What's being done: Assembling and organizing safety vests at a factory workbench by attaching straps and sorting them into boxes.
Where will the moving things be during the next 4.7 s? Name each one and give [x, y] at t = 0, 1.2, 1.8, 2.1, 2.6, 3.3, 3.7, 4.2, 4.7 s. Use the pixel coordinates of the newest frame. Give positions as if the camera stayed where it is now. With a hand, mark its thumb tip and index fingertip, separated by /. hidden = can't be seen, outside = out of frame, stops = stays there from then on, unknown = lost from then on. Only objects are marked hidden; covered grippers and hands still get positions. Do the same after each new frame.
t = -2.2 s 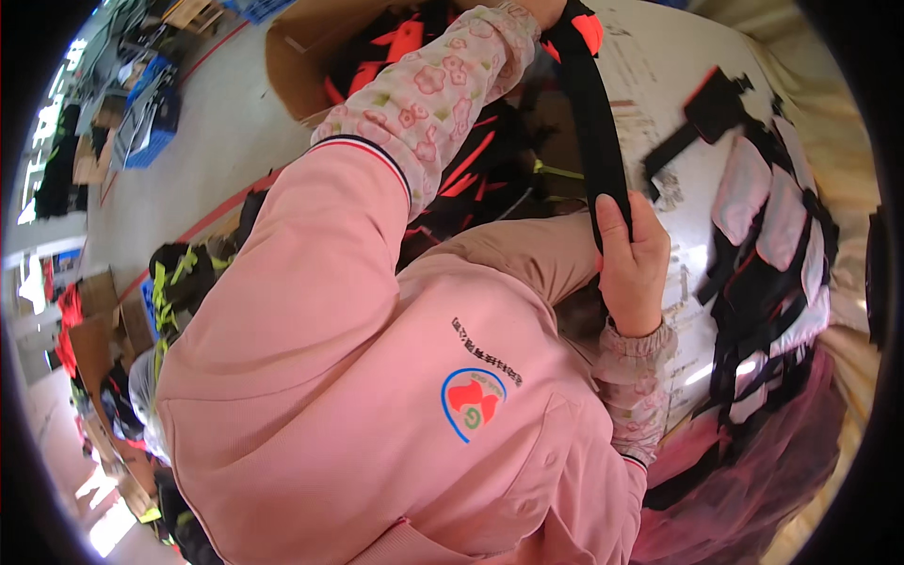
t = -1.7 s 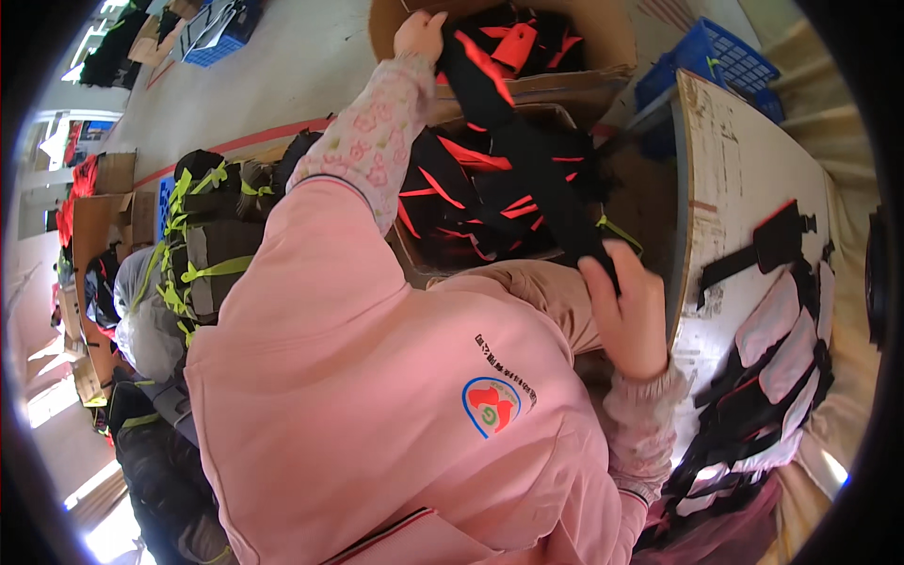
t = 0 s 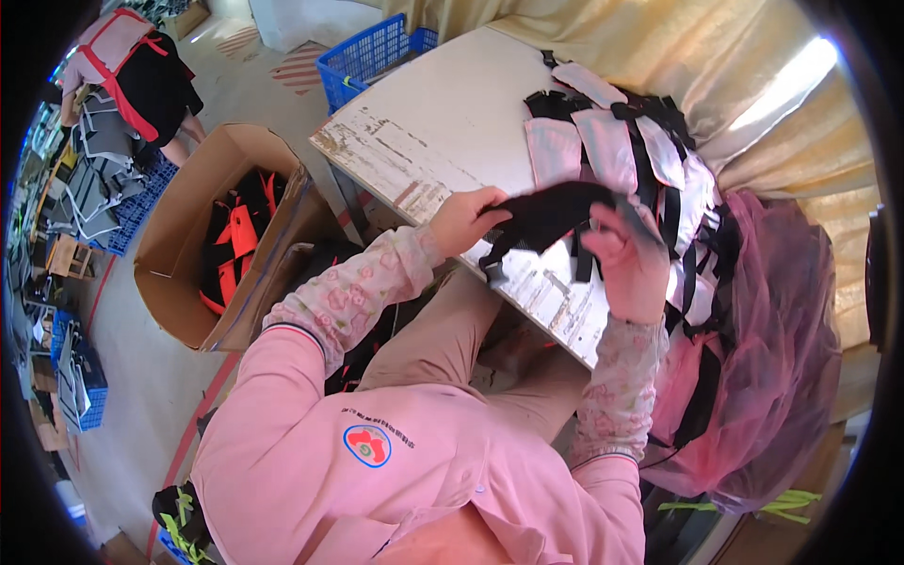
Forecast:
black and orange padded strap piece: [554, 212] [517, 214] [522, 222] [536, 226] [533, 234] [505, 201] [518, 225] [509, 232] [514, 212]
left hand: [503, 218]/[506, 206] [517, 246]/[512, 238] [507, 254]/[502, 247] [497, 239]/[500, 232] [510, 218]/[515, 227] [467, 204]/[465, 183] [492, 223]/[494, 214] [475, 201]/[497, 221] [469, 203]/[486, 219]
right hand: [627, 221]/[613, 206] [531, 248]/[536, 249] [547, 238]/[543, 243] [537, 246]/[538, 246] [563, 203]/[566, 199] [536, 186]/[524, 186] [548, 207]/[539, 203] [527, 220]/[530, 203] [554, 225]/[529, 218]

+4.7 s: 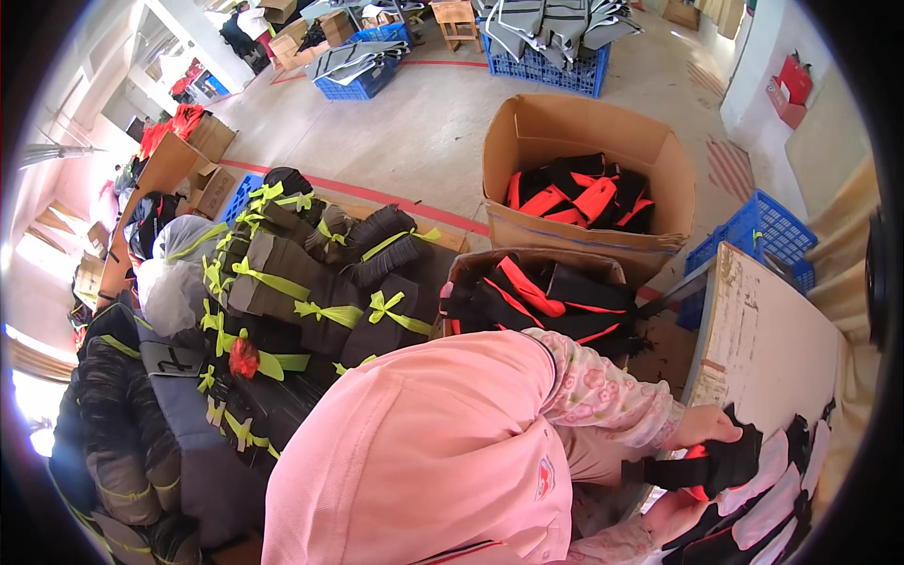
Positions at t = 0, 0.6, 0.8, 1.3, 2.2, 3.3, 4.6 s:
black and orange padded strap piece: [718, 463] [721, 475] [716, 477] [723, 491] [724, 454] [719, 425] [608, 297]
left hand: [738, 436]/[726, 453] [705, 465]/[703, 463] [713, 461]/[713, 457] [729, 461]/[730, 462] [717, 439]/[729, 413] [728, 440]/[721, 434] [592, 198]/[584, 196]
right hand: [712, 500]/[714, 476] [729, 515]/[727, 482] [722, 517]/[717, 489] [713, 522]/[723, 506] [689, 470]/[702, 467] [687, 450]/[693, 464] [647, 421]/[662, 419]

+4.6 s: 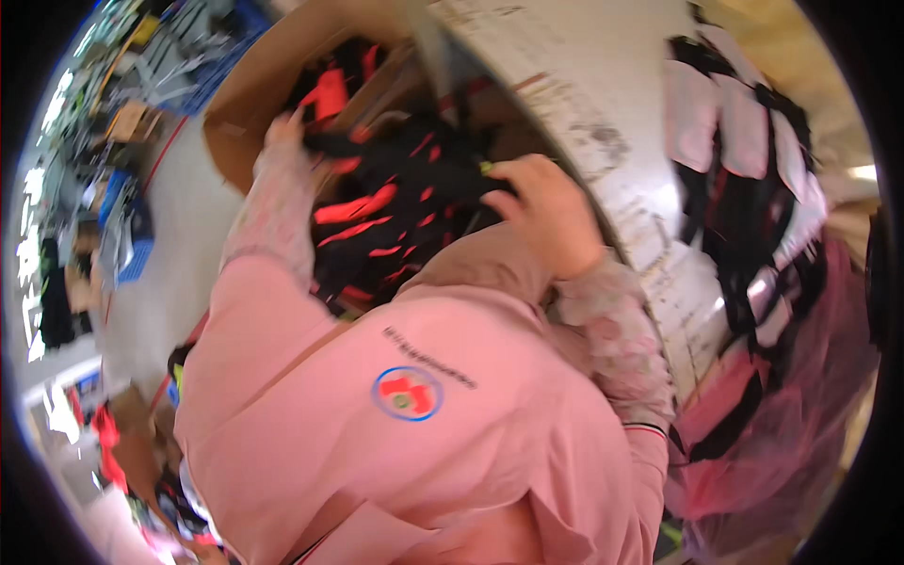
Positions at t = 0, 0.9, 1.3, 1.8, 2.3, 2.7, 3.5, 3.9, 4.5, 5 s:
black and orange padded strap piece: [689, 116] [704, 144] [697, 137] [690, 113] [721, 128] [692, 179] [630, 142] [633, 143] [639, 154] [641, 169]
left hand: [300, 111]/[297, 116] [387, 96]/[385, 88] [459, 111]/[458, 106] [456, 143]/[455, 135] [558, 144]/[559, 132] [645, 156]/[668, 96] [600, 194]/[616, 151] [594, 197]/[607, 181] [631, 185]/[626, 171] [613, 152]/[616, 151]
right hand: [494, 193]/[504, 175] [637, 142]/[651, 139] [632, 135]/[641, 135] [625, 140]/[627, 136] [720, 192]/[726, 183] [733, 255]/[730, 246] [603, 215]/[619, 184] [604, 204]/[618, 187] [654, 193]/[659, 187] [650, 187]/[650, 175]

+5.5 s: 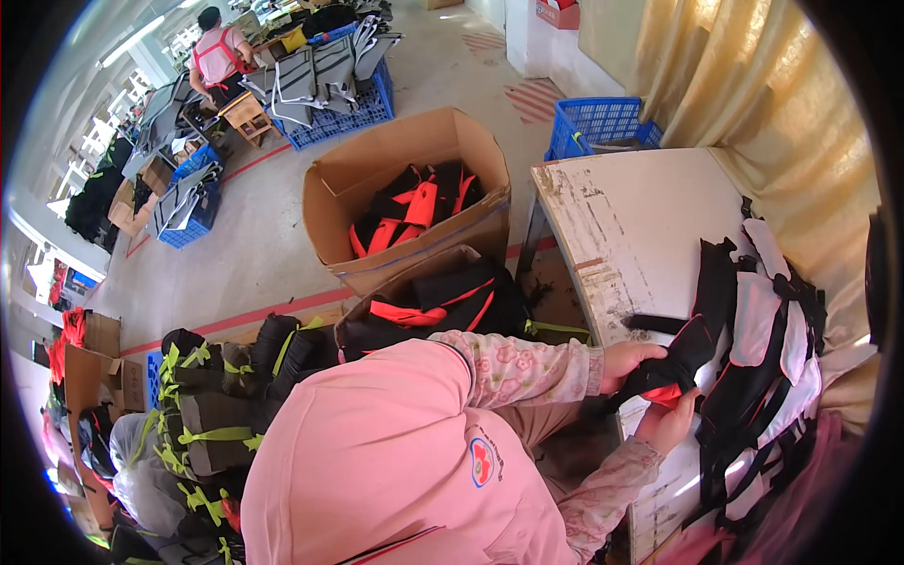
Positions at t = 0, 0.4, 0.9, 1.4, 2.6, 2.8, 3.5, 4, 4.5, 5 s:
black and orange padded strap piece: [675, 364] [674, 372] [662, 376] [651, 347] [637, 331] [628, 282] [434, 283] hidden hidden hidden
black and orange padded strap piece: [715, 285] [715, 285] [715, 285] [715, 285] [715, 285] [715, 285] [715, 285] [714, 299] [654, 317] [621, 358]
left hand: [665, 357]/[675, 368] [673, 337]/[683, 350] [646, 335]/[663, 349] [653, 310]/[664, 330] [653, 304]/[645, 304] [642, 247]/[629, 246] [365, 231]/[361, 224] [405, 350]/[389, 346] [615, 302]/[628, 289] [605, 349]/[615, 334]
right hand: [698, 394]/[686, 377] [707, 395]/[695, 363] [698, 403]/[686, 384] [690, 377]/[680, 366] [626, 353]/[627, 369] [612, 347]/[599, 367] [527, 342]/[537, 318] [690, 341]/[715, 333] [674, 387]/[678, 366] [629, 374]/[646, 358]

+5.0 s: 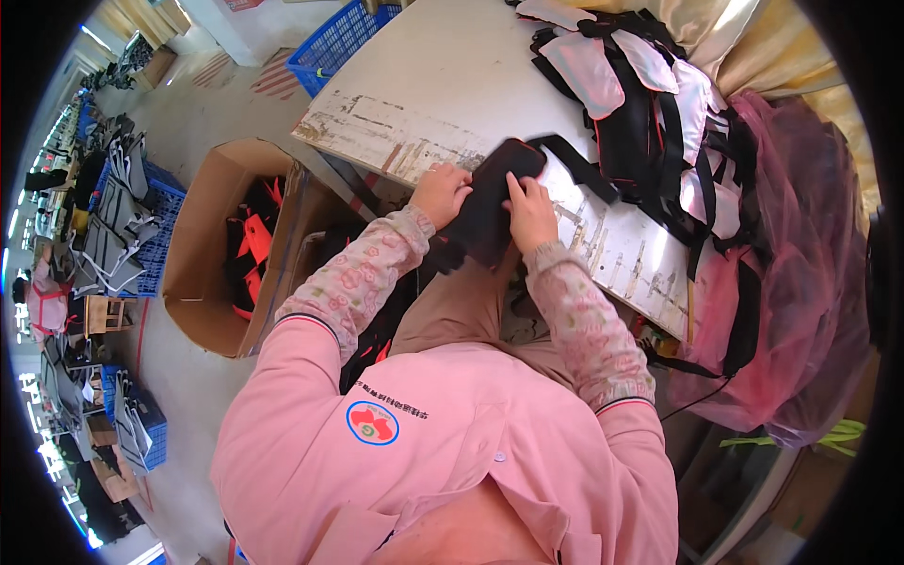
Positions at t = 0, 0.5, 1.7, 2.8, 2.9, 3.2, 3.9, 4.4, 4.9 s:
black and orange padded strap piece: [494, 198] [489, 170] [515, 162] [529, 167] [530, 185] [531, 172] [532, 188] [516, 185] [510, 171]
left hand: [472, 204]/[469, 185] [486, 212]/[491, 200] [486, 176]/[507, 176] [488, 176]/[503, 179] [488, 171]/[504, 176] [493, 172]/[501, 180] [482, 174]/[506, 171] [496, 166]/[498, 151] [515, 164]/[508, 174]
right hand: [511, 204]/[513, 179] [500, 211]/[508, 179] [539, 180]/[544, 187] [568, 178]/[557, 177] [569, 184]/[560, 184] [573, 179]/[563, 184] [585, 183]/[571, 183] [560, 177]/[539, 180] [558, 163]/[540, 161]

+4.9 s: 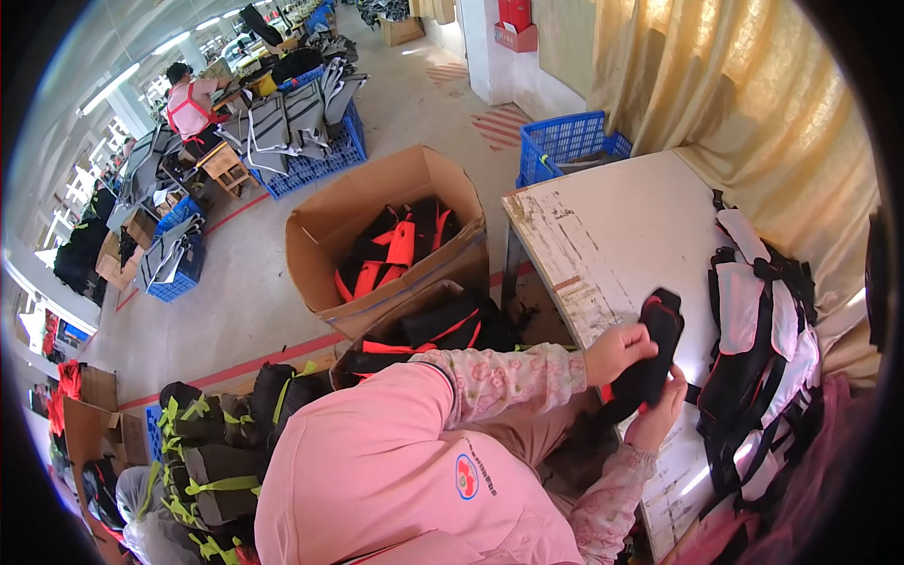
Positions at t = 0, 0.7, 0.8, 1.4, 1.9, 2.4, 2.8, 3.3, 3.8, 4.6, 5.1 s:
black and orange padded strap piece: [644, 360] [622, 359] [623, 363] [572, 272] hidden hidden hidden hidden hidden hidden hidden
padded strap piece with pale pink lining: [737, 307] [737, 307] [737, 307] [737, 307] [737, 307] [737, 307] [705, 334] [668, 324] [627, 320] [637, 327] [641, 331]
left hand: [653, 359]/[642, 363] [636, 360]/[622, 358] [640, 362]/[627, 362] [578, 215]/[565, 216] [369, 324]/[361, 321] [440, 319]/[440, 306] [434, 381]/[437, 368] [641, 357]/[672, 303] [623, 307]/[627, 280] [603, 348]/[614, 342] [596, 372]/[624, 362]
right hand: [680, 378]/[668, 367] [608, 376]/[635, 374] [610, 380]/[636, 377] [563, 386]/[562, 399] [676, 371]/[701, 357] [700, 392]/[709, 389] [742, 394]/[743, 385] [771, 292]/[767, 265] [632, 381]/[642, 371] [602, 384]/[627, 374] [608, 380]/[626, 373]

